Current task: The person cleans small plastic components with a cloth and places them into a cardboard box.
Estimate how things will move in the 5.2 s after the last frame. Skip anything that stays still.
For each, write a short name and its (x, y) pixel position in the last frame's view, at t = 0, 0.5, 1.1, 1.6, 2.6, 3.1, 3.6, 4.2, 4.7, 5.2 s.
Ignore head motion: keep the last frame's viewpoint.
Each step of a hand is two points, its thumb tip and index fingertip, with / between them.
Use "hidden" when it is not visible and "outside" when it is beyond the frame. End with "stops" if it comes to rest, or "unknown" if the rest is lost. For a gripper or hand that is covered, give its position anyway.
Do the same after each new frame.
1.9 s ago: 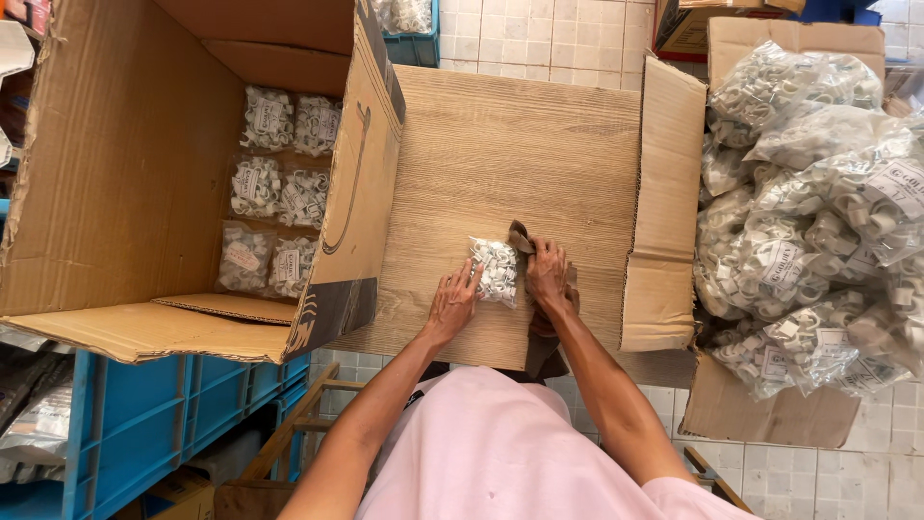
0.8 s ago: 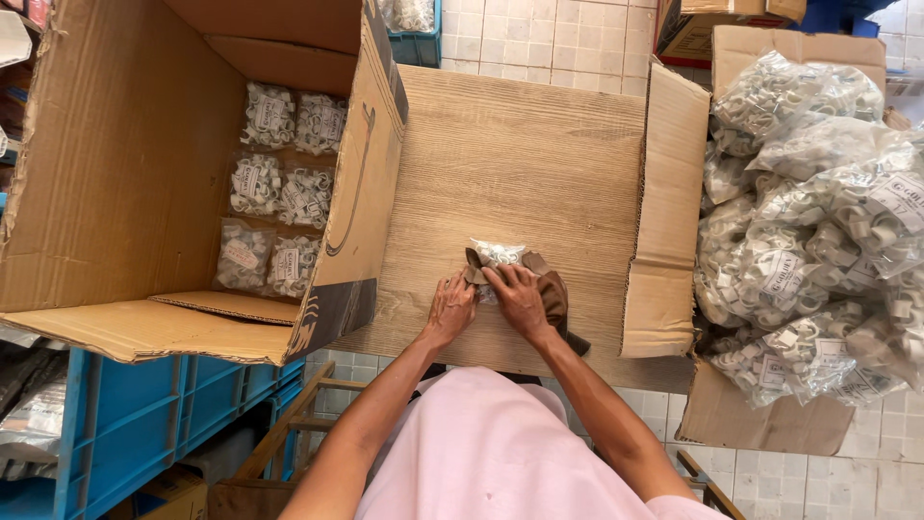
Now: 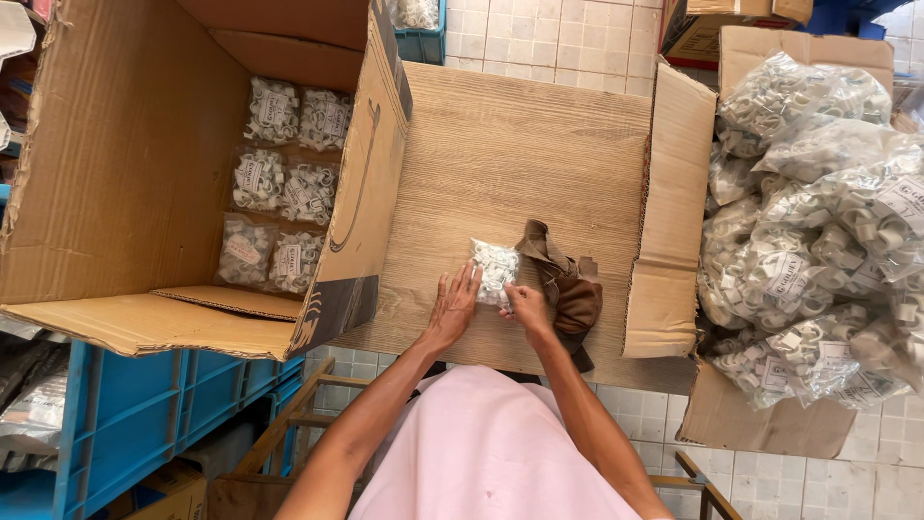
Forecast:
small clear bag of white plastic clips: (494, 272) (511, 296) (509, 314) (413, 313) (254, 96) (270, 117) (273, 110) (270, 107) stops
left hand: (475, 306)/(480, 269) (494, 297)/(501, 280) (481, 347)/(511, 294) (404, 325)/(436, 321) (216, 106)/(256, 53) (252, 118)/(256, 85) (254, 121)/(255, 90) (262, 125)/(269, 90) (250, 101)/(257, 83) (278, 197)/(286, 147)
right hand: (505, 282)/(506, 292) (505, 321)/(502, 303) (523, 314)/(509, 306) (446, 339)/(431, 304) (271, 99)/(278, 94) (279, 129)/(303, 116) (301, 122)/(299, 117) (319, 123)/(319, 99) (268, 91)/(262, 69) (402, 177)/(394, 129)

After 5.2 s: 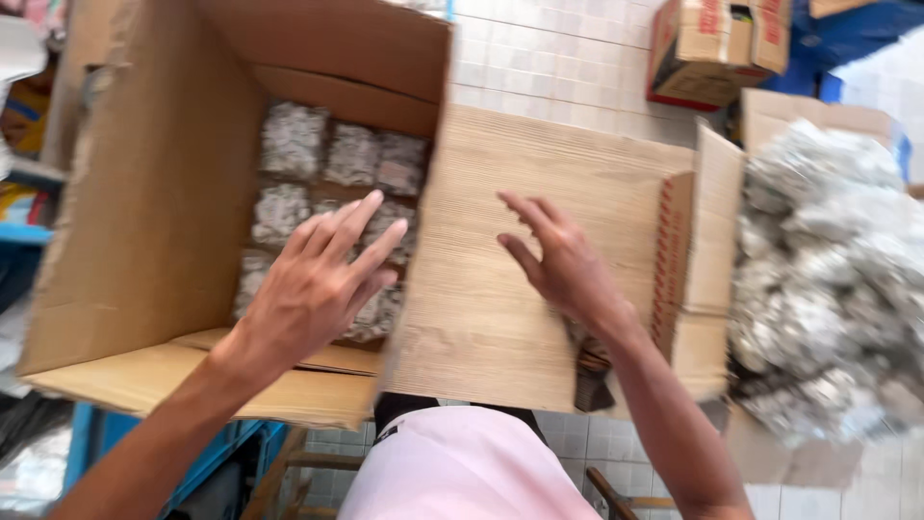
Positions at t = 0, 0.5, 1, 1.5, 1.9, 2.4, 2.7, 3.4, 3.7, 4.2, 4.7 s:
brown cloth: (592, 361) (592, 361) (592, 361) (592, 361) (592, 361) (592, 361) (592, 361) (592, 361) (592, 361) (592, 361) (588, 331)
small clear bag of white plastic clips: hidden outside outside outside outside outside (749, 327) (532, 314) stops
left hand: (394, 274)/(405, 224) (599, 353)/(600, 305) (738, 352)/(769, 319) outside (915, 292)/outside outside (726, 320)/(778, 293) (516, 303)/(507, 287) (527, 328)/(516, 290) (523, 330)/(539, 303) (521, 330)/(529, 314)
right hand: (505, 239)/(500, 192) (656, 349)/(665, 305) (833, 377)/(850, 340) outside outside outside (759, 339)/(766, 304) (546, 319)/(549, 313) (542, 330)/(557, 296) (585, 314)/(583, 291) (550, 327)/(540, 306)

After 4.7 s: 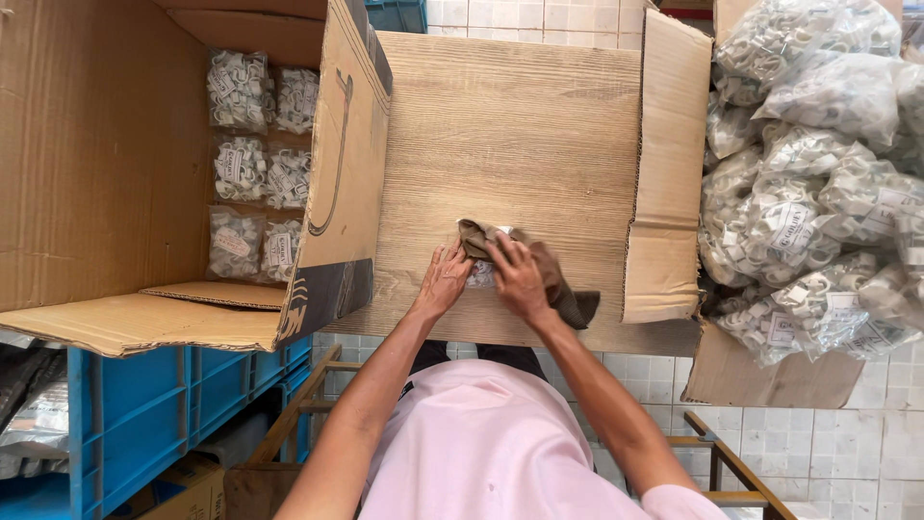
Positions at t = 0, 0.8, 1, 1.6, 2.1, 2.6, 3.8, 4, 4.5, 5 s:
brown cloth: (537, 270) (536, 264) (535, 263) (537, 262) (541, 269) (542, 273) (558, 294) (556, 283) (557, 265) (538, 245)
right hand: (499, 266)/(487, 245) (491, 256)/(492, 242) (504, 254)/(498, 245) (504, 244)/(502, 231) (497, 253)/(504, 251) (499, 262)/(498, 256) (505, 299)/(498, 279) (505, 283)/(497, 267) (516, 263)/(514, 231) (499, 243)/(497, 238)

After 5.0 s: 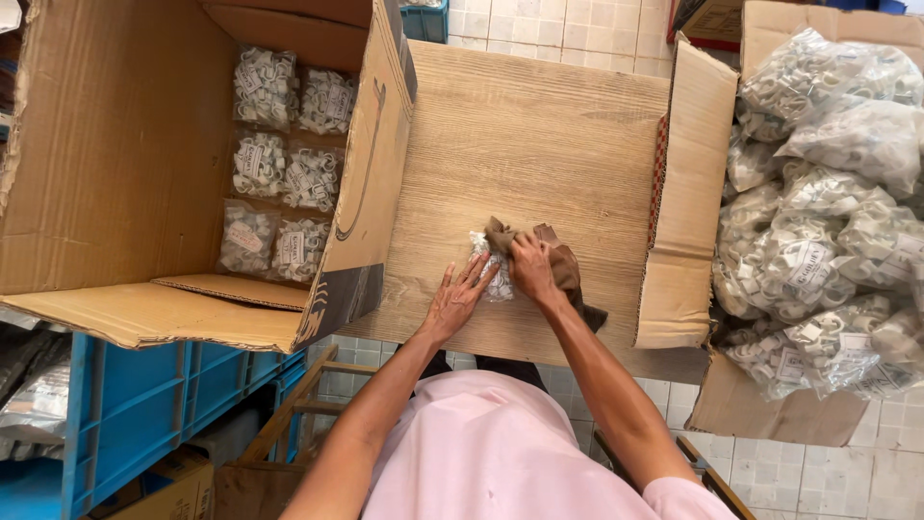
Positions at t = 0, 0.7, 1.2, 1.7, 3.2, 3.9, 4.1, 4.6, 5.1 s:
brown cloth: (552, 266) (548, 259) (538, 249) (541, 269) (547, 264) (556, 288) stops
right hand: (510, 259)/(508, 254) (505, 252)/(504, 247) (500, 243)/(492, 237) (501, 268)/(489, 253) (503, 266)/(494, 245) (523, 272)/(514, 250) (512, 288)/(506, 275) (513, 295)/(503, 269) (520, 288)/(519, 271)

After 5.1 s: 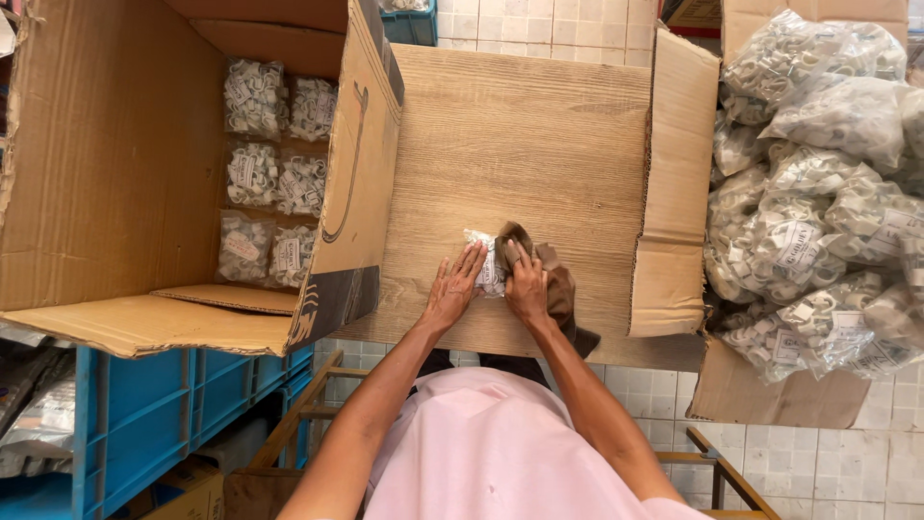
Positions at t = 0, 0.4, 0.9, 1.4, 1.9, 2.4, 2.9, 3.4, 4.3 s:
brown cloth: (550, 286) (550, 283) (556, 280) (562, 293) (548, 293) (555, 309) (566, 309) (559, 305) (542, 277)
left hand: (479, 295)/(486, 249) (480, 295)/(486, 249) (479, 295)/(485, 248) (479, 296)/(485, 249) (479, 292)/(483, 251) (477, 292)/(486, 249) (483, 293)/(484, 251) (481, 288)/(481, 249) (463, 279)/(474, 261)
right hand: (513, 281)/(512, 265) (518, 280)/(499, 246) (528, 276)/(510, 242) (533, 289)/(524, 262) (512, 290)/(493, 259) (516, 305)/(497, 284) (532, 298)/(516, 282) (515, 303)/(502, 289) (507, 274)/(497, 259)

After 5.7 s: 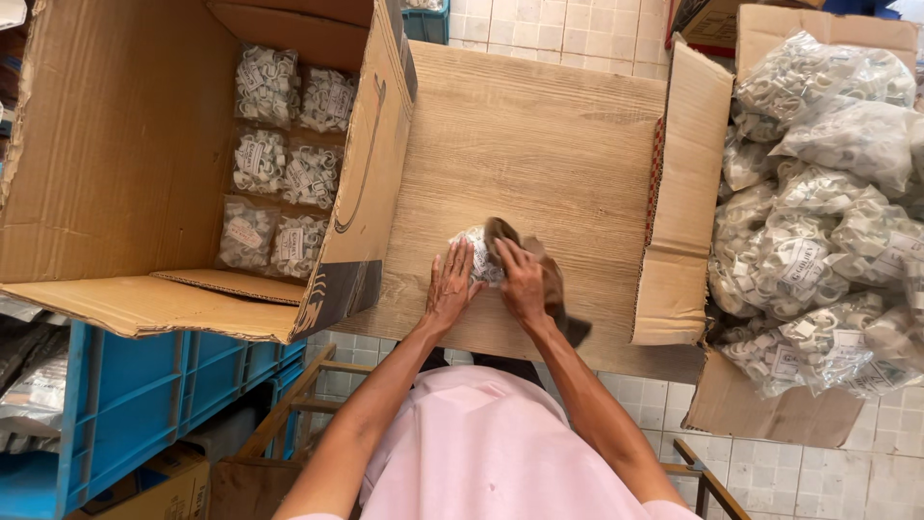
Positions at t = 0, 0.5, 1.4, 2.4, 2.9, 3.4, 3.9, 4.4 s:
brown cloth: (543, 277) (550, 280) (552, 299) (559, 304) (554, 283) (537, 264) (538, 255) (546, 261)
right hand: (510, 272)/(496, 240) (510, 272)/(503, 245) (509, 295)/(501, 269) (517, 302)/(503, 277) (521, 269)/(515, 243) (502, 259)/(484, 241) (509, 251)/(489, 232) (516, 259)/(495, 241)

